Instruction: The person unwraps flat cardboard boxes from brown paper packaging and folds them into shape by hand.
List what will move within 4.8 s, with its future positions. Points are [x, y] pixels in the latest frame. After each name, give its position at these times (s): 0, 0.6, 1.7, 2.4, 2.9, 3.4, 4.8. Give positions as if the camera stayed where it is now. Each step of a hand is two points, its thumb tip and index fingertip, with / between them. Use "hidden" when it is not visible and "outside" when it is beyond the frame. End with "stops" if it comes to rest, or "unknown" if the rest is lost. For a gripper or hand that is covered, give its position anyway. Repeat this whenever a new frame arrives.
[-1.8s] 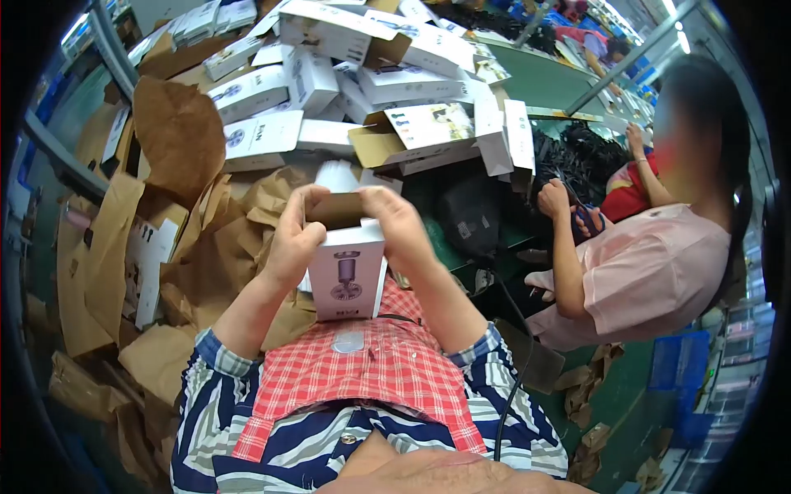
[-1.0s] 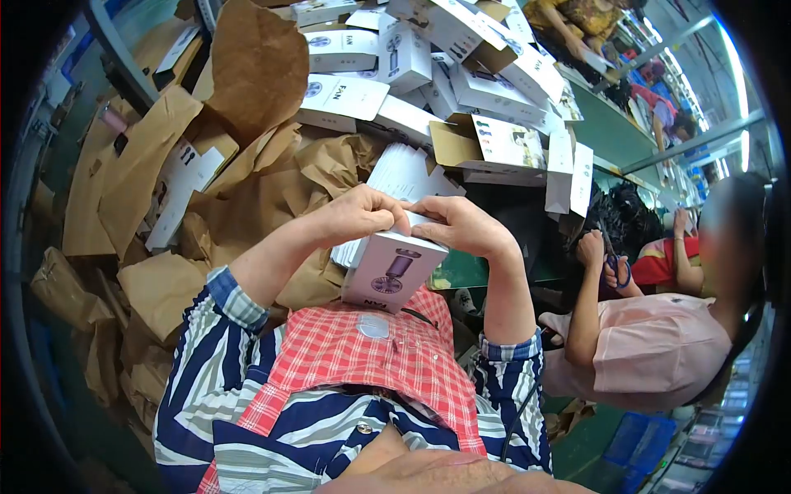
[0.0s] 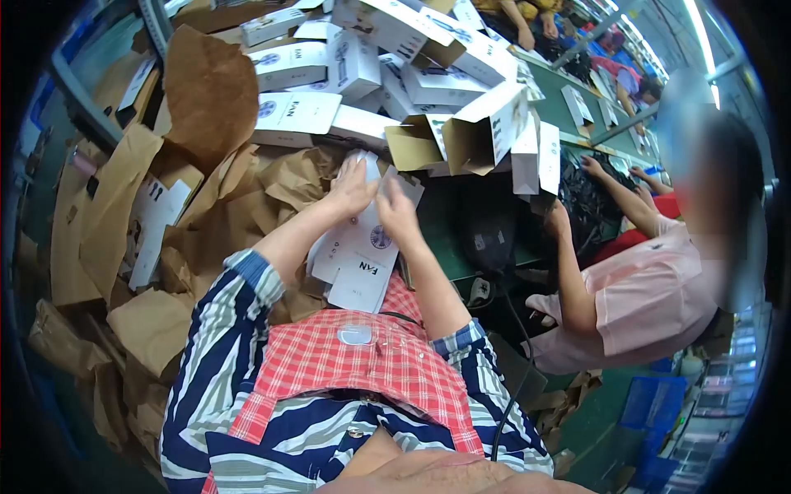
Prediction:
white FAN box: [366, 235] [368, 228] [372, 261] [368, 265] [356, 263] [346, 259] hidden
white FAN box: hidden hidden [373, 185] [373, 185] [373, 185] [373, 185] [357, 228]
left hand: [377, 183]/[359, 158] [362, 184]/[347, 156] [351, 218]/[362, 179] [351, 250]/[363, 238] [337, 256]/[341, 234] [338, 264]/[333, 185] [347, 178]/[335, 154]
right hand: [380, 195]/[389, 180] [398, 202]/[424, 182] [400, 216]/[383, 201] [374, 239]/[371, 213] [370, 265]/[353, 207] [374, 223]/[366, 219] [379, 201]/[402, 182]

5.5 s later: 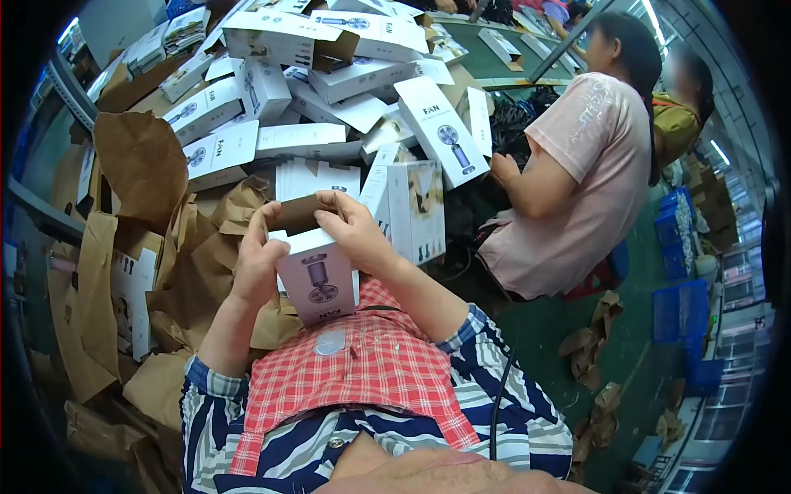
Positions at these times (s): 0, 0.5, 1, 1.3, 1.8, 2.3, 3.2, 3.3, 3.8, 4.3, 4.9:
white FAN box: [417, 212] [409, 226] [405, 225] [458, 88] [454, 90] [454, 90] [454, 90] [454, 90] hidden hidden hidden
white FAN box: [315, 266] [314, 261] [314, 263] [321, 267] [314, 265] [321, 269] [316, 281] [318, 278] [283, 84] hidden hidden
white FAN box: [319, 183] [319, 183] [319, 183] [319, 183] [319, 183] [319, 183] [319, 183] [319, 183] [319, 183] [326, 232] [317, 239]
left hand: [278, 242]/[284, 205] [281, 239]/[292, 201] [282, 245]/[292, 203] [285, 253]/[298, 205] [282, 252]/[290, 198] [289, 243]/[303, 200] [312, 293]/[312, 261] [316, 286]/[310, 253] [233, 229]/[228, 211] [278, 182]/[270, 168] [290, 189]/[279, 175]
right hand: [319, 212]/[308, 198] [388, 218]/[413, 183] [413, 249]/[442, 196] [432, 117]/[471, 86] [338, 245]/[326, 215] [339, 234]/[324, 221] [327, 255]/[319, 234] [325, 254]/[318, 236] [381, 87]/[378, 65] [342, 186]/[351, 175] [301, 204]/[304, 182]

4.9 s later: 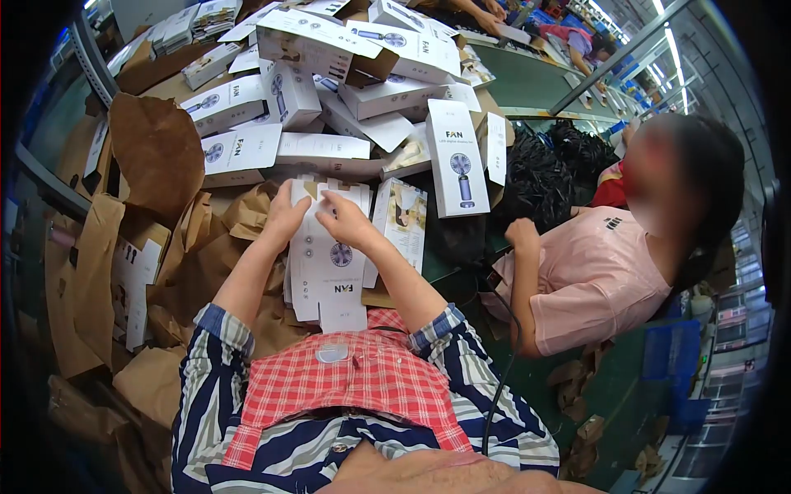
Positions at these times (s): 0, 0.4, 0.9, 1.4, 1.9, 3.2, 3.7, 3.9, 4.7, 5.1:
white FAN box: [329, 253] [329, 254] [328, 254] [315, 283] [333, 279] [337, 245] [355, 6] stops
white FAN box: hidden hidden hidden [323, 209] [323, 209] hidden [334, 248] [334, 248] [336, 277] [344, 284]
left hand: [307, 200]/[297, 184] [293, 203]/[288, 187] [305, 207]/[289, 185] [271, 235]/[277, 210] [298, 255]/[305, 219] [260, 224]/[263, 199] [290, 208]/[284, 187] [312, 197]/[296, 177] [289, 239]/[298, 221] [317, 250]/[325, 207]
right hand: [318, 218]/[323, 195] [322, 222]/[323, 203] [340, 209]/[357, 187] [336, 260]/[330, 257] [343, 235]/[331, 216] [357, 217]/[353, 174] [357, 200]/[364, 183] [350, 199]/[362, 183] [350, 242]/[357, 202] [355, 228]/[347, 218]

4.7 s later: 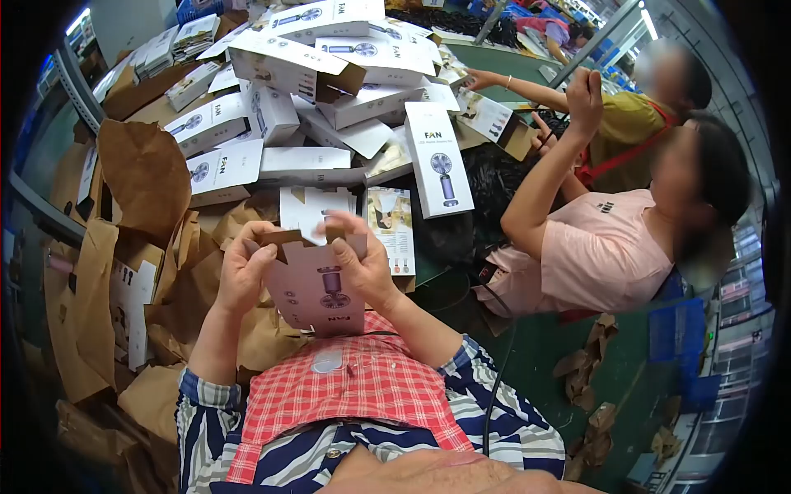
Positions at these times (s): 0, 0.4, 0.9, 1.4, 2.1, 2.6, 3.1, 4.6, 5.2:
white FAN box: [318, 282] [329, 290] [332, 290] [335, 298] [367, 20] [377, 26] stops
white FAN box: [318, 207] [318, 207] [318, 207] [318, 207] [318, 207] [326, 263] [316, 269] [326, 289] [336, 296]
white FAN box: [287, 67] [287, 67] [287, 67] [287, 67] [287, 67] [287, 67] [304, 165] [296, 234] [296, 234]
left hand: [272, 249]/[280, 231] [300, 258]/[305, 216] [303, 249]/[315, 226] [314, 265]/[329, 265] [246, 231]/[253, 212] [299, 212]/[285, 197] [266, 213]/[265, 204] [302, 261]/[314, 234] [324, 283]/[324, 270]
right hand: [331, 247]/[336, 209] [336, 234]/[329, 225] [347, 245]/[332, 228] [339, 267]/[327, 241] [389, 157]/[380, 149] [322, 217]/[323, 199] [339, 216]/[348, 188] [342, 244]/[325, 232] [336, 265]/[333, 248]

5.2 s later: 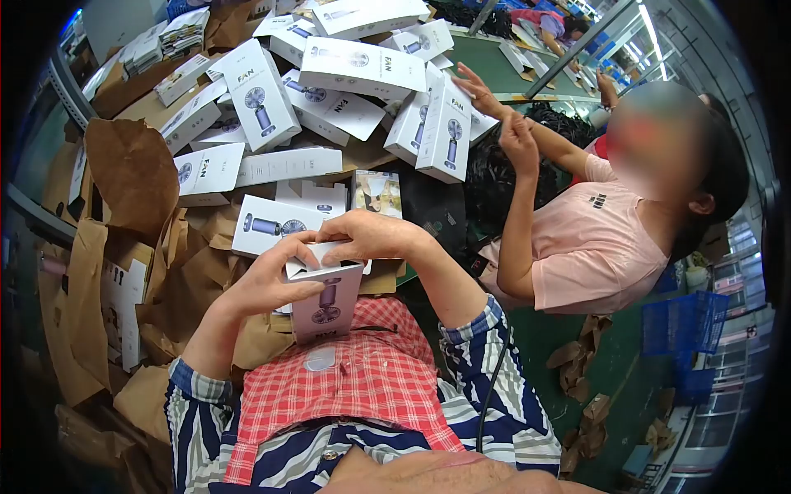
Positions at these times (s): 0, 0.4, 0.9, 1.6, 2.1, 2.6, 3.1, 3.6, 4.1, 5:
white FAN box: [287, 227] [287, 227] [287, 227] [298, 231] [244, 165] [197, 99] stops
white FAN box: hidden hidden [287, 295] [287, 295] [287, 295] [316, 258] [305, 256] [312, 279] [323, 283] [316, 291]
left hand: [314, 280]/[315, 267] [299, 261]/[296, 241] [279, 299]/[296, 285] [295, 257]/[323, 219] [248, 145]/[244, 102] [284, 201]/[275, 193] [276, 195]/[269, 186] [272, 242]/[290, 211] [292, 230]/[309, 204] [307, 281]/[305, 258]
right hand: [327, 261]/[323, 244] [330, 262]/[310, 216] [429, 290]/[394, 298] [525, 438]/[531, 458] [552, 409]/[557, 421] [322, 220]/[340, 197] [332, 214]/[347, 184] [324, 225]/[328, 193] [339, 234]/[327, 221] [331, 276]/[312, 233]

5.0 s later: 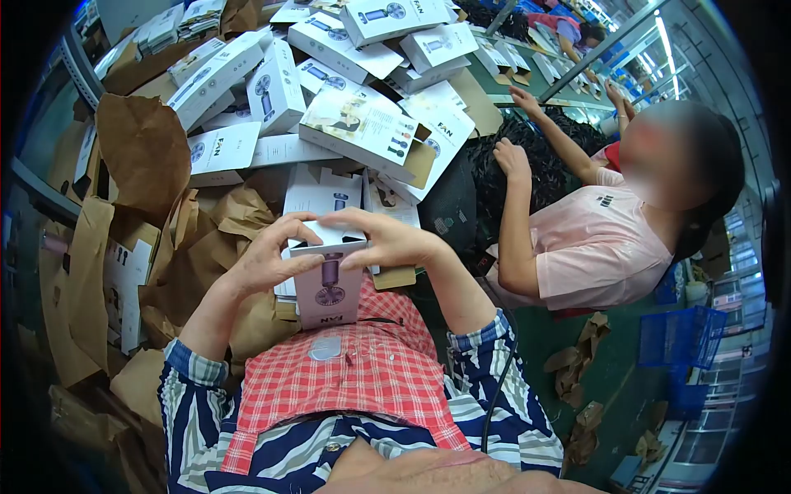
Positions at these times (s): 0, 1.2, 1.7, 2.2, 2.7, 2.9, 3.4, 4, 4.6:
white FAN box: [361, 132] [361, 132] [361, 132] [361, 132] [361, 132] [361, 132] [361, 132] [361, 132] [343, 139]
white FAN box: [328, 278] [389, 11] [389, 11] hidden hidden hidden hidden hidden hidden
white FAN box: [325, 194] [313, 242] [325, 267] [329, 274] [335, 282] [335, 282] [337, 53] hidden hidden
white FAN box: hidden hidden hidden hidden hidden hidden [299, 266] [314, 251] [310, 238]
left hand: [318, 267]/[317, 244] [280, 192]/[277, 180] [284, 230]/[302, 197] [299, 228]/[312, 193] [306, 243]/[324, 248] [313, 252]/[323, 253] [245, 218]/[252, 200] [287, 216]/[286, 196] [296, 189]/[282, 162]
right hand: [343, 264]/[325, 220] [362, 199]/[369, 174] [341, 218]/[337, 193] [347, 223]/[333, 207] [339, 248]/[333, 230] [334, 248]/[329, 227] [412, 103]/[411, 85] [352, 203]/[356, 193] [331, 189]/[339, 177]

